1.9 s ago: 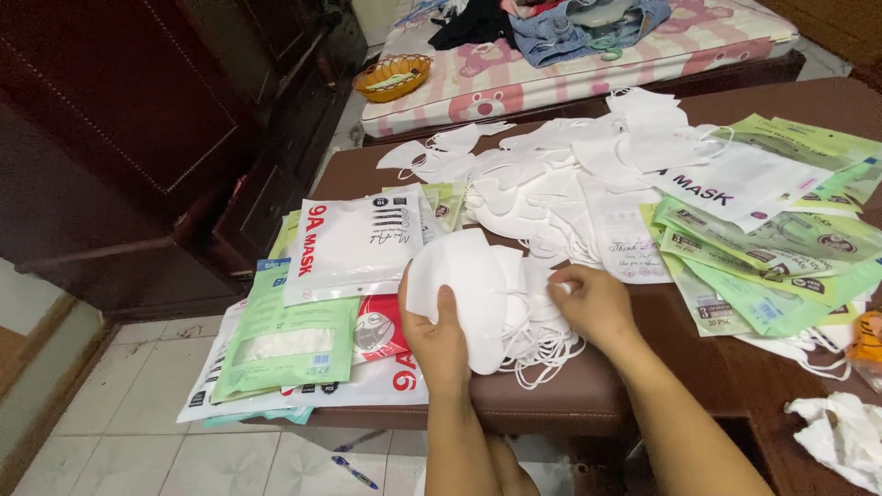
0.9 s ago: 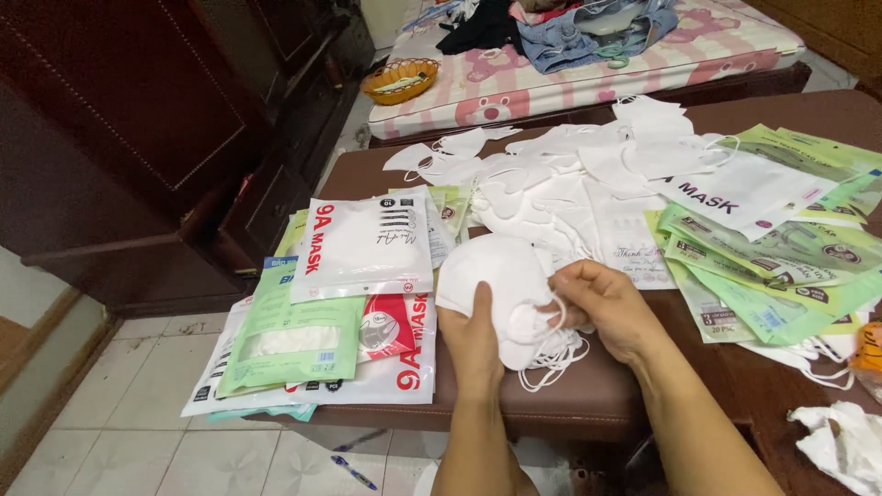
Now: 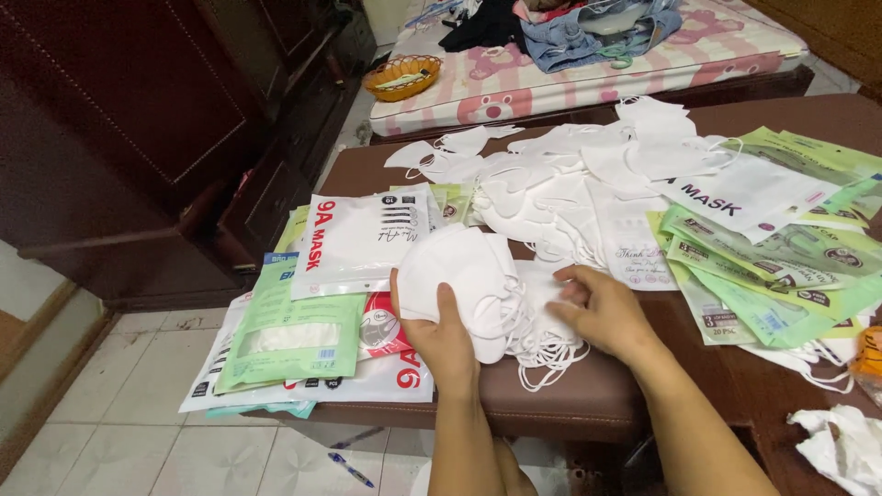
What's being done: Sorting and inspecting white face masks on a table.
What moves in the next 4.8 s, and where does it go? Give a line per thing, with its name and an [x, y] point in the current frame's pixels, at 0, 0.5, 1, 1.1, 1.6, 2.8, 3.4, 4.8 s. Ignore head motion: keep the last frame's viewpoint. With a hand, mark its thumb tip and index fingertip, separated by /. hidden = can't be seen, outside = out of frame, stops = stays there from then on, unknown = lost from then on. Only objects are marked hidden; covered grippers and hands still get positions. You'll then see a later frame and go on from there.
stack of white face masks: [462, 289] [463, 290] [493, 305] [504, 307] [462, 293] [495, 300] [455, 288] [475, 292]
white face mask: [546, 296] [547, 294] [530, 279] [521, 291] [465, 279] hidden hidden hidden
white face mask: hidden hidden hidden hidden [547, 297] [500, 284] [455, 275] hidden
white face mask: hidden hidden hidden hidden hidden hidden [538, 300] [475, 276]
left hand: [448, 285]/[396, 271] [452, 288]/[395, 270] [478, 282]/[445, 259] [471, 279]/[460, 258] [455, 286]/[395, 273] [497, 284]/[445, 259] [450, 283]/[389, 277] [469, 287]/[405, 269]
right hand: [557, 314]/[555, 284] [570, 304]/[561, 282] [571, 292]/[566, 264] [560, 299]/[551, 274] [556, 315]/[549, 278] [550, 297]/[537, 276] [550, 309]/[546, 295] [561, 308]/[561, 280]

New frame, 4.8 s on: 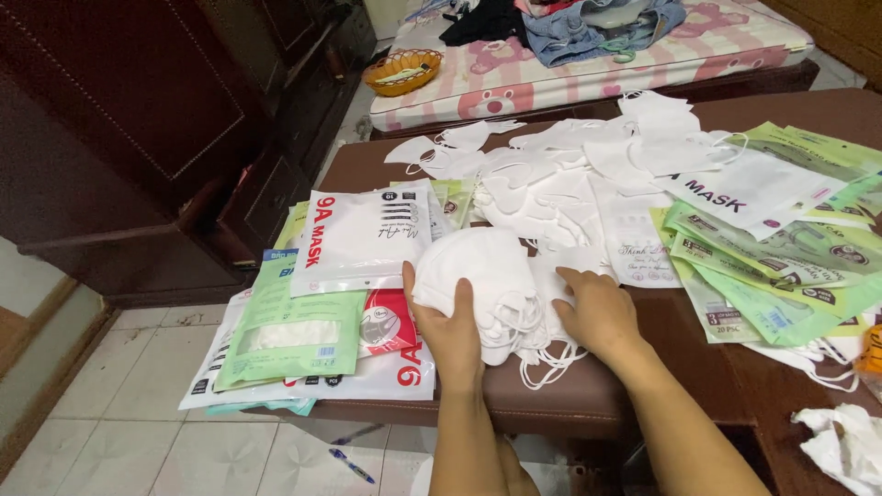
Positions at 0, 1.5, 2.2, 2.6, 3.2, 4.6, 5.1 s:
stack of white face masks: [475, 289] [459, 285] [489, 294] [446, 284] [465, 286] [464, 277] [480, 279]
white face mask: [565, 278] [462, 269] hidden hidden hidden hidden hidden
white face mask: hidden [540, 294] [486, 274] [446, 269] [465, 270] hidden hidden
white face mask: hidden hidden hidden [535, 291] [585, 224] [461, 257] hidden
white face mask: hidden hidden hidden hidden [550, 303] [569, 231] [477, 263]
left hand: [469, 284]/[404, 266] [455, 287]/[385, 276] [485, 283]/[421, 263] [446, 282]/[381, 283] [458, 281]/[433, 271] [460, 277]/[434, 268] [483, 280]/[451, 270]
right hand: [562, 305]/[562, 277] [549, 301]/[548, 287] [525, 302]/[513, 285] [529, 321]/[528, 289] [603, 255]/[608, 234] [604, 260]/[606, 227] [559, 292]/[550, 266]

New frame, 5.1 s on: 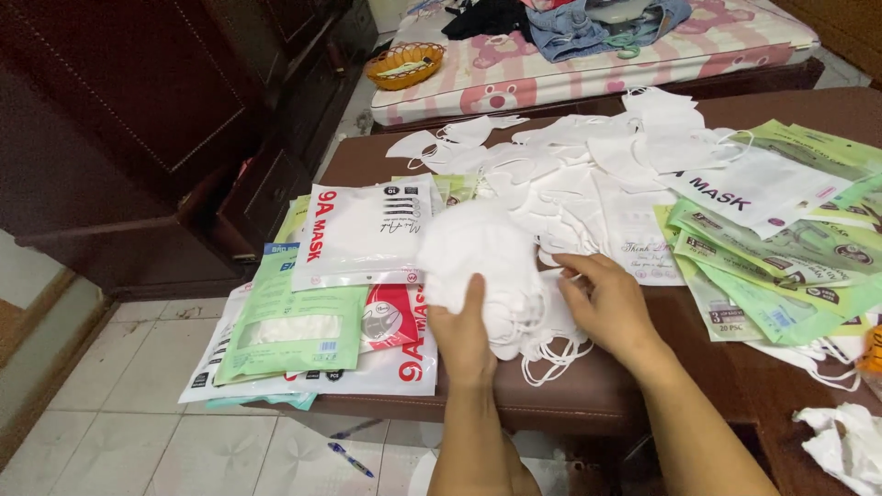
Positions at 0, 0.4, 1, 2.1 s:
stack of white face masks: [482, 276] [456, 271] [484, 278] [545, 276]
white face mask: [480, 259] [455, 256] hidden hidden
white face mask: [554, 306] [542, 299] [558, 240] hidden
left hand: [485, 277]/[453, 265] [454, 273]/[422, 264] [475, 267]/[458, 258] [486, 272]/[484, 249]
right hand: [561, 289]/[552, 263] [564, 310]/[555, 287] [609, 249]/[608, 234] [573, 281]/[569, 265]

